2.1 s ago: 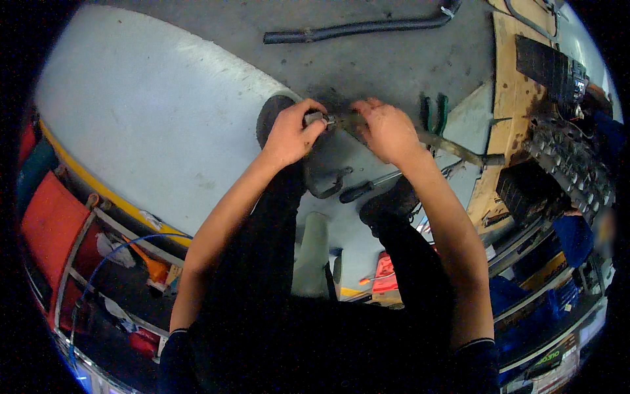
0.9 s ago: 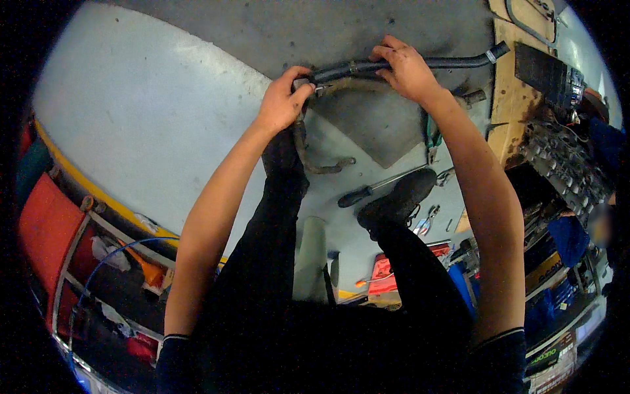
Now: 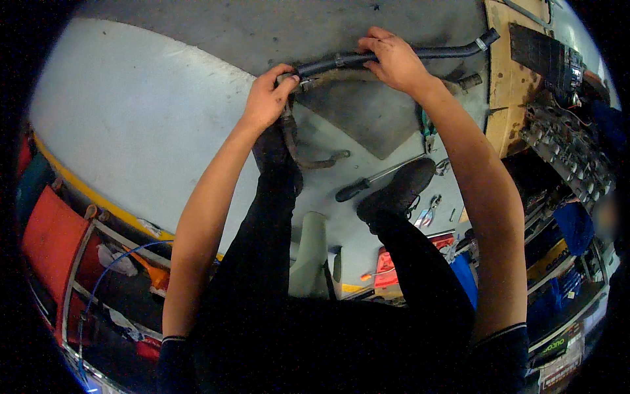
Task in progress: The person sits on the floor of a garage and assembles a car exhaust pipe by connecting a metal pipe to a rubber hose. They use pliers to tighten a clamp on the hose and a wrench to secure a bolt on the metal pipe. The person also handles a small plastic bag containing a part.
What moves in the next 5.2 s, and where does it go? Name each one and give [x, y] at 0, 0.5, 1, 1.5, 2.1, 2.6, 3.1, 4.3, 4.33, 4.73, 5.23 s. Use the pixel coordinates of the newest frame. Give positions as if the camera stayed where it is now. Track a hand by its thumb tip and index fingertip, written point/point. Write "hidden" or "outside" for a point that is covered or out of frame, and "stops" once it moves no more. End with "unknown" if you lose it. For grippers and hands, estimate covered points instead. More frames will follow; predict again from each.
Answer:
long black rubber hose: [400, 54] [401, 55] [400, 55] [401, 54] [396, 54] [401, 53] [408, 73] [404, 79] [404, 79] [402, 79] [403, 67]
left hand: [295, 77]/[291, 71] [291, 69]/[288, 70] [291, 70]/[288, 70] [290, 70]/[288, 70] [283, 73]/[286, 69] [299, 69]/[291, 72] [294, 62]/[289, 71] [302, 77]/[295, 76] [300, 76]/[294, 76] [295, 74]/[288, 73] [297, 70]/[290, 73]
right hand: [370, 60]/[364, 46] [370, 62]/[363, 47] [371, 61]/[363, 46] [370, 60]/[364, 46] [370, 64]/[359, 43] [367, 62]/[361, 48] [367, 71]/[365, 60] [364, 82]/[359, 68] [364, 82]/[359, 69] [362, 83]/[358, 68] [359, 76]/[355, 62]

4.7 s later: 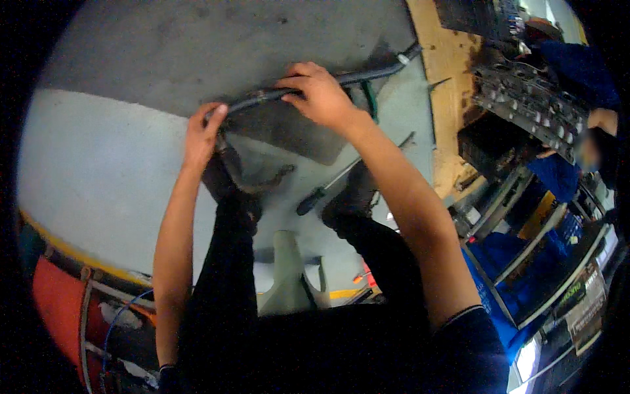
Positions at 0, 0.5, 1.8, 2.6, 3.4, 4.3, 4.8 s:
long black rubber hose: [326, 83] [325, 71] [322, 83] [320, 79] [320, 82] [323, 53] [321, 55]
right hand: [287, 98]/[281, 85] [283, 92]/[277, 79] [279, 97]/[275, 84] [278, 98]/[273, 83] [274, 101]/[272, 84] [279, 81]/[274, 68] [283, 81]/[273, 69]

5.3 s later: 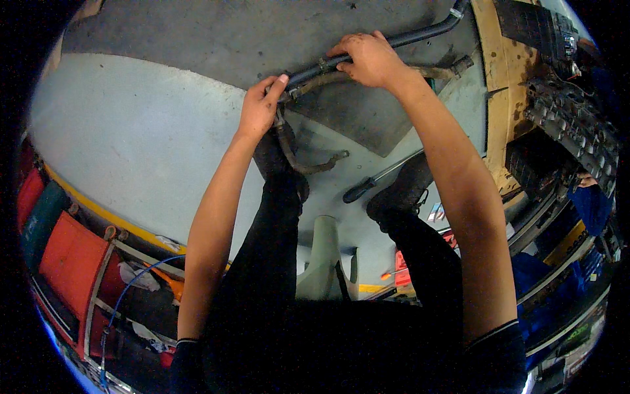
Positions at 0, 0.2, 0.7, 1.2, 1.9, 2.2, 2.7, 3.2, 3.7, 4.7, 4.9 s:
long black rubber hose: [384, 44] [382, 44] [382, 44] [383, 45] [386, 49] [384, 56] [394, 52] [390, 57] stops
right hand: [344, 66]/[335, 54] [343, 65]/[335, 52] [341, 66]/[335, 53] [339, 64]/[334, 52] [339, 63]/[333, 52] [339, 65]/[332, 54] [342, 66]/[337, 51] [313, 69]/[334, 50] stops

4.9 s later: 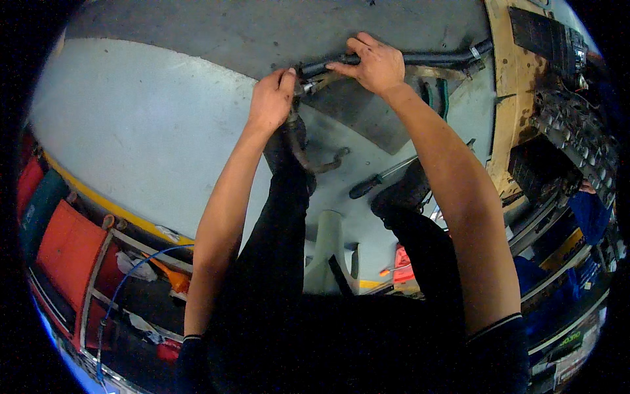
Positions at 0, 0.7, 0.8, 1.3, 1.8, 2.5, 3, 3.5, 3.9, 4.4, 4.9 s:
long black rubber hose: [404, 58] [402, 59] [406, 58] [456, 142] [485, 193] [510, 222] [521, 245] [525, 248] [501, 243] [512, 261] [490, 294]
metal housing with short curved hose: [292, 121] [276, 109] [275, 111] [292, 178] [323, 219] [334, 251] [335, 261] [330, 272] [315, 271] [316, 283] hidden
left hand: [289, 70]/[286, 76] [274, 59]/[283, 67] [272, 57]/[282, 67] [306, 113]/[317, 126] [347, 182]/[352, 176] [357, 202]/[363, 216] [373, 214]/[374, 226] [378, 238]/[371, 228] [365, 225]/[362, 230] [376, 233]/[367, 220] [383, 258]/[376, 241]
right hand: [330, 67]/[352, 50] [333, 67]/[353, 46] [335, 66]/[353, 44] [373, 160]/[383, 123] [391, 221]/[397, 181] [404, 252]/[435, 225] [409, 266]/[440, 242] [406, 269]/[435, 239] [397, 267]/[420, 239] [402, 246]/[422, 226] [395, 275]/[418, 265]

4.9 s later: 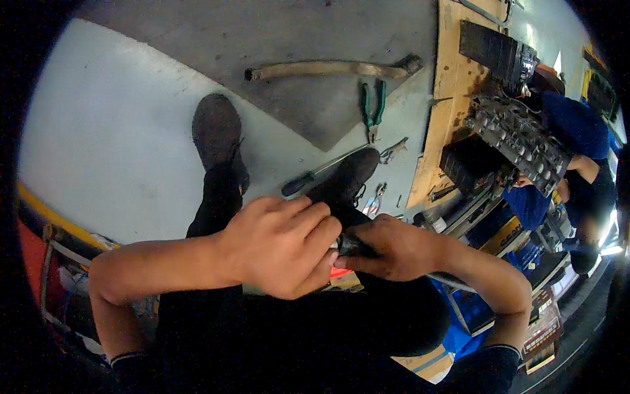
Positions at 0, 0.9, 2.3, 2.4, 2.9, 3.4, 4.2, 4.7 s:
long black rubber hose: [438, 276] [334, 242] [325, 255] [322, 251] [431, 228] [438, 180] [449, 189] [422, 229]
metal housing with short curved hose: hidden hidden [262, 267] [266, 260] [283, 227] [276, 231] [273, 281] hidden
left hand: [329, 251]/[320, 234] [317, 243]/[309, 230] [305, 214]/[310, 232] [303, 211]/[306, 223] [301, 184]/[307, 184] [295, 178]/[302, 184] [310, 223]/[308, 204] [327, 252]/[319, 234]
right hand: [341, 267]/[361, 256] [323, 268]/[340, 246] [321, 276]/[340, 243] [325, 266]/[341, 238] [344, 226]/[345, 195] [343, 189]/[353, 180] [352, 222]/[357, 218] [349, 262]/[363, 246]

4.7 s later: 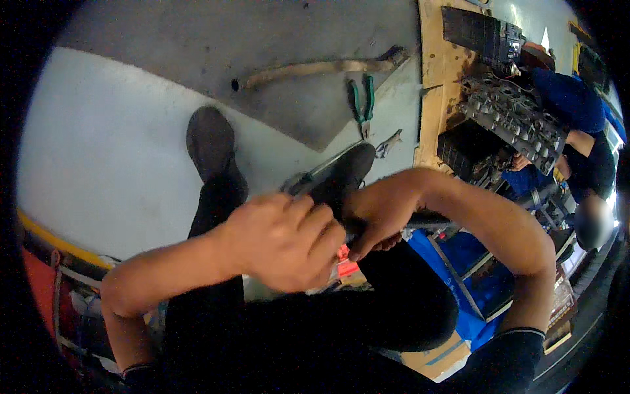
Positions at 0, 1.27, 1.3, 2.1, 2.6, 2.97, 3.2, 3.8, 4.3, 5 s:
long black rubber hose: [421, 219] [473, 153] [481, 165] [514, 294] outside [411, 392] outside [403, 337] [395, 339] [369, 301]
metal housing with short curved hose: hidden [298, 249] [302, 256] outside outside outside outside [304, 390] [314, 314] [319, 305]
left hand: [327, 251]/[316, 233] [296, 166]/[310, 178] [296, 169]/[310, 179] [400, 366]/[419, 358] outside outside outside [351, 382]/[345, 372] [331, 299]/[331, 286] [355, 290]/[353, 283]
right hand: [352, 259]/[364, 241] [349, 167]/[368, 171] [355, 171]/[372, 174] [410, 323]/[414, 313] outside outside outside [339, 345]/[353, 336] [361, 308]/[364, 295] [382, 303]/[386, 297]

